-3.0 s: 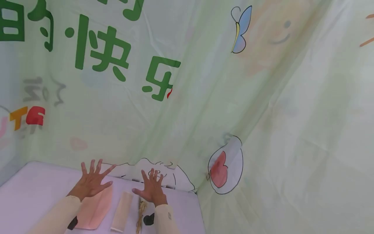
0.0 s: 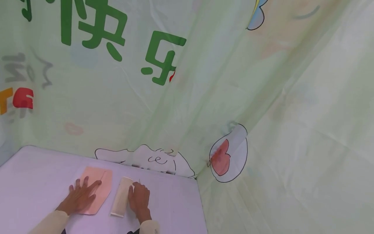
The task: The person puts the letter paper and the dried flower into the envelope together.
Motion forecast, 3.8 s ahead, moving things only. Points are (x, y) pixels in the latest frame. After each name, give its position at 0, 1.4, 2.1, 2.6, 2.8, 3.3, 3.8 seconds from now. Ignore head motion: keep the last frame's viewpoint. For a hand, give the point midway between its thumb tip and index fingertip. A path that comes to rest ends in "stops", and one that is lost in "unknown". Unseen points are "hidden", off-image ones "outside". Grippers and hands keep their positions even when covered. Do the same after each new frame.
folded cream letter paper: (122, 196) (121, 197) (122, 195) (113, 186) (109, 187) (105, 189) (104, 190)
right hand: (141, 185) (133, 201) (136, 197) (128, 187) (125, 188) (122, 191) (122, 192)

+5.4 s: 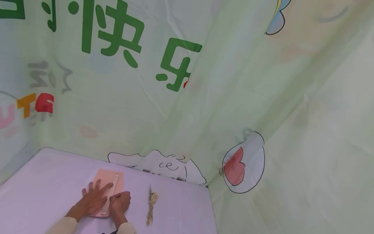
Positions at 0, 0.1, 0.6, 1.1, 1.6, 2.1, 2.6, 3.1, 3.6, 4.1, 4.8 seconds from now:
right hand: (124, 196) (123, 196) (121, 195) (119, 194) (118, 193) (118, 191) (129, 186) (156, 181) (166, 189) (163, 202) (161, 205)

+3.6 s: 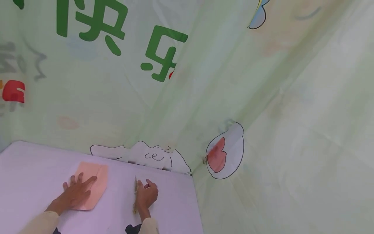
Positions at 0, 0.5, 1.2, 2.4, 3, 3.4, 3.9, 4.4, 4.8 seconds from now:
dried flower sprig: (136, 196) (136, 196) (138, 194) (134, 190) (126, 188) (115, 185) (103, 183) (102, 183) (98, 183)
right hand: (152, 180) (149, 192) (147, 195) (144, 191) (136, 188) (125, 186) (115, 183) (114, 182) (112, 183)

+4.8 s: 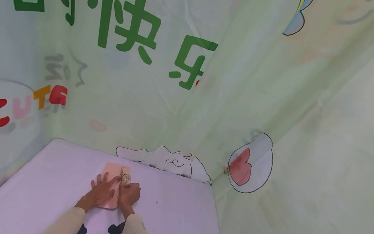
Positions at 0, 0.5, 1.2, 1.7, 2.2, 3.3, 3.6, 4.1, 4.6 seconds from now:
right hand: (134, 185) (132, 186) (132, 185) (130, 185) (128, 184) (129, 182) (128, 181) (126, 179) unknown

